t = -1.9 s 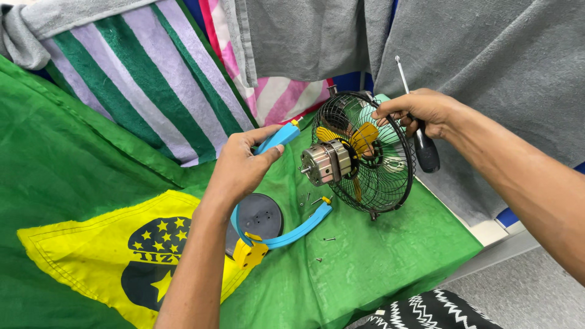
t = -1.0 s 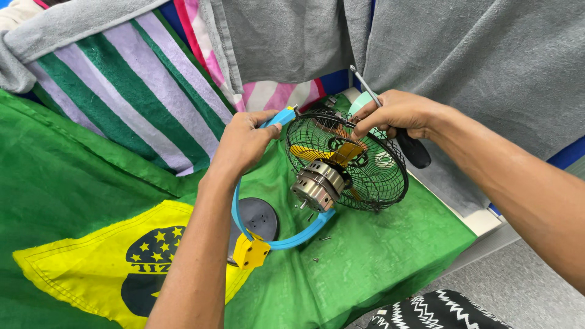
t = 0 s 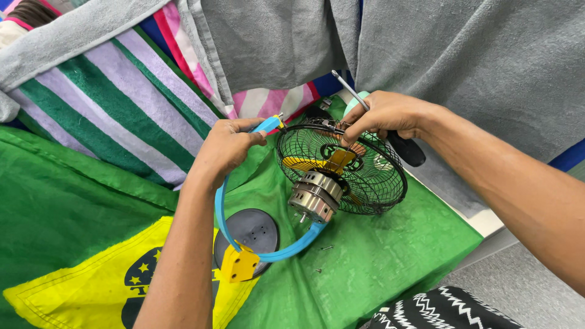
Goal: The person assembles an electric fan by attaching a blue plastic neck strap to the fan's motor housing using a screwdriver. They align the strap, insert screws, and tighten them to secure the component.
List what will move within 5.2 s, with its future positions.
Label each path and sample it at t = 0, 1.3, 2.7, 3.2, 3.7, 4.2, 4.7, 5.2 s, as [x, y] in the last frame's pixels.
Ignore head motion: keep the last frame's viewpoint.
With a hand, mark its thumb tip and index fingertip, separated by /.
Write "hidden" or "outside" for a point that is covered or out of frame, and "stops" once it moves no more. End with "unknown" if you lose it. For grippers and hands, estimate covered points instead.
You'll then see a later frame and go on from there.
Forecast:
blue curved neck strap with yellow mount: [251, 259] [256, 245] [280, 255] [284, 257] [285, 259] [286, 249] [285, 235] [281, 244]
left hand: [266, 137]/[269, 123] [281, 136]/[292, 125] [282, 146]/[290, 127] [285, 141]/[292, 122] [284, 140]/[291, 122] [280, 141]/[290, 122] [275, 146]/[286, 125] [268, 142]/[277, 119]

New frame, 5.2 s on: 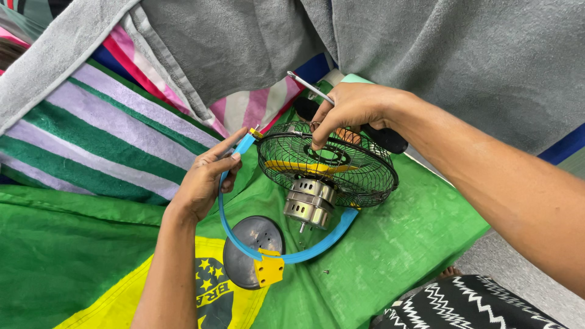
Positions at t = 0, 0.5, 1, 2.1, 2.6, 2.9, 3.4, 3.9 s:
blue curved neck strap with yellow mount: [271, 260] [270, 263] [278, 280] [301, 294] [312, 295] [313, 281] stops
fan head with motor, wire cage and yellow blades: [324, 172] [320, 174] [320, 175] [316, 178] [314, 185] [310, 184] stops
black-handled screwdriver: [354, 117] [351, 119] [353, 120] [344, 125] [333, 135] [321, 141] [316, 143] [313, 144]
left hand: [240, 159]/[247, 132] [235, 163]/[243, 138] [234, 168]/[240, 148] [234, 179]/[238, 162] [235, 189]/[237, 177] [236, 196]/[238, 184] [235, 200]/[236, 186] [235, 195]/[236, 180]
right hand: [317, 147]/[316, 134] [319, 148]/[316, 137] [318, 148]/[316, 141] [314, 161]/[311, 141] [311, 174]/[305, 146] [305, 181]/[301, 150] [304, 185]/[298, 152] [303, 186]/[298, 154]

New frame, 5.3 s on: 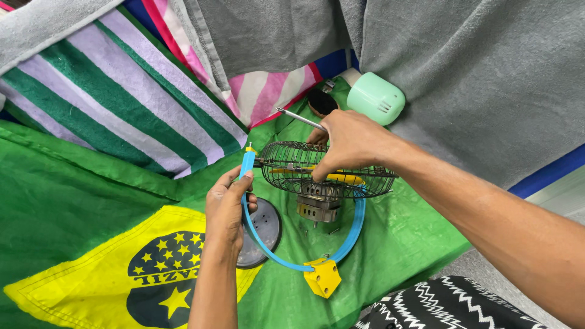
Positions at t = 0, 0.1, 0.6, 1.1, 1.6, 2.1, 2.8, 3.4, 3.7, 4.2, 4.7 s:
blue curved neck strap with yellow mount: [320, 268] [321, 267] [301, 277] [236, 311] [221, 302] [202, 290] [172, 310] [253, 285] [296, 278] [305, 306] outside
fan head with motor, wire cage and yellow blades: [324, 176] [325, 176] [330, 147] [327, 136] [299, 134] [294, 130] [293, 152] [335, 163] [335, 168] stops
black-handled screwdriver: [335, 133] [336, 133] [370, 91] [364, 88] [336, 104] [338, 96] [360, 151] [396, 189] [400, 196] [435, 195] [413, 209]
left hand: [249, 175]/[248, 167] [249, 173]/[248, 167] [244, 177]/[243, 164] [150, 210]/[150, 191] [69, 258]/[70, 239] [41, 281]/[40, 261] [3, 298]/[4, 273] [93, 262]/[90, 234] [141, 259]/[136, 234] [120, 316]/[120, 296] outside
right hand: [320, 177]/[316, 142] [321, 176]/[317, 141] [333, 120]/[333, 104] [324, 116]/[327, 97] [300, 127]/[310, 99] [299, 110]/[308, 95] [334, 119]/[335, 124] [387, 156]/[380, 163] [389, 167]/[389, 170] [414, 176]/[410, 173] [379, 185]/[370, 192]

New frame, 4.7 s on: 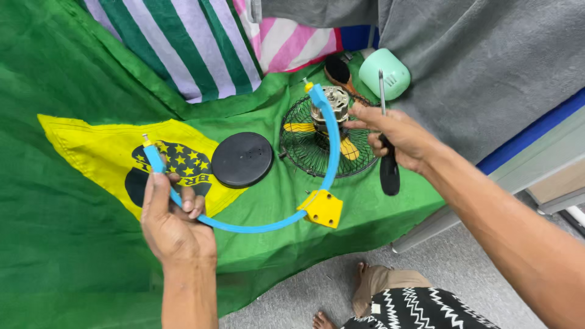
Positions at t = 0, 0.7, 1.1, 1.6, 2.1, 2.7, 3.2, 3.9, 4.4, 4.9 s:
blue curved neck strap with yellow mount: [311, 207] [344, 134] [327, 126] [289, 124] [323, 111] [338, 115] [333, 140] [369, 183] [361, 190] [354, 196]
black-handled screwdriver: [387, 139] [424, 48] [414, 27] [378, 8] [400, 17] [421, 43] [409, 81] [425, 130] [424, 136] [425, 131]
left hand: [158, 174]/[164, 157] [203, 79]/[195, 60] [184, 66]/[185, 50] [168, 63]/[177, 51] [202, 61]/[208, 55] [226, 46]/[226, 37] [215, 75]/[219, 68] [273, 119]/[273, 117] [271, 118]/[274, 114] [274, 112]/[278, 111]
right hand: [367, 112]/[358, 122] [397, 31]/[377, 29] [393, 10]/outside outside outside [396, 18]/[389, 5] [381, 63]/[369, 68] [400, 109]/[395, 115] [402, 114]/[400, 126] [403, 106]/[394, 118]

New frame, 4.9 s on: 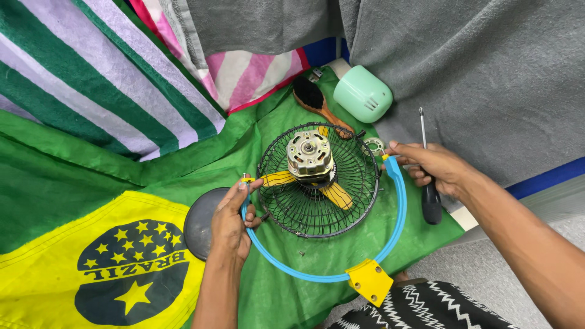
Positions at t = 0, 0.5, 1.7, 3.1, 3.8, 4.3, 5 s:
blue curved neck strap with yellow mount: [361, 273] [354, 273] [331, 263] [336, 263] [307, 251] [277, 248] [274, 245]
black-handled screwdriver: [428, 171] [423, 175] [406, 163] [412, 167] [342, 146] [308, 157] [320, 148]
left hand: [243, 186]/[249, 177] [241, 177]/[246, 165] [205, 184]/[210, 170] [221, 183]/[230, 178] [154, 202]/[132, 201] [264, 155]/[257, 135] [241, 151]/[245, 133]
right hand: [395, 146]/[386, 156] [397, 161]/[386, 160] [370, 148]/[361, 141] [378, 151]/[366, 153] [296, 153]/[293, 158] [262, 161]/[255, 155] [291, 149]/[283, 132]

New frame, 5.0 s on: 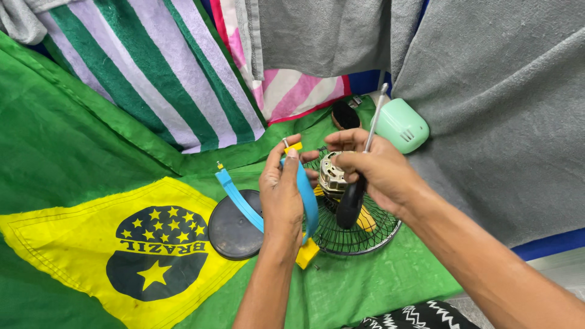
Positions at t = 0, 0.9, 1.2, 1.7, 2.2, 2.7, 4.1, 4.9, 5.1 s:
blue curved neck strap with yellow mount: [306, 242] [251, 213] [252, 210] [256, 149] [269, 150] [279, 159] [278, 161] [280, 164] [259, 191]
black-handled screwdriver: [363, 163] [383, 179] [368, 174] [365, 168] [364, 180] [364, 184] [359, 180] [379, 150] [405, 139]
left hand: [293, 152]/[298, 138] [298, 158]/[293, 153] [300, 163]/[295, 158] [286, 162]/[277, 159] [289, 169]/[282, 160] [284, 184]/[282, 176] [286, 190]/[278, 184] [297, 190]/[295, 188] [306, 195]/[301, 190]
right hand: [337, 159]/[331, 143] [369, 148]/[349, 162] [362, 163]/[346, 153] [363, 175]/[348, 156] [369, 190]/[357, 173] [371, 189]/[359, 180] [381, 189]/[358, 170] [384, 168]/[377, 157] [411, 143]/[402, 152]

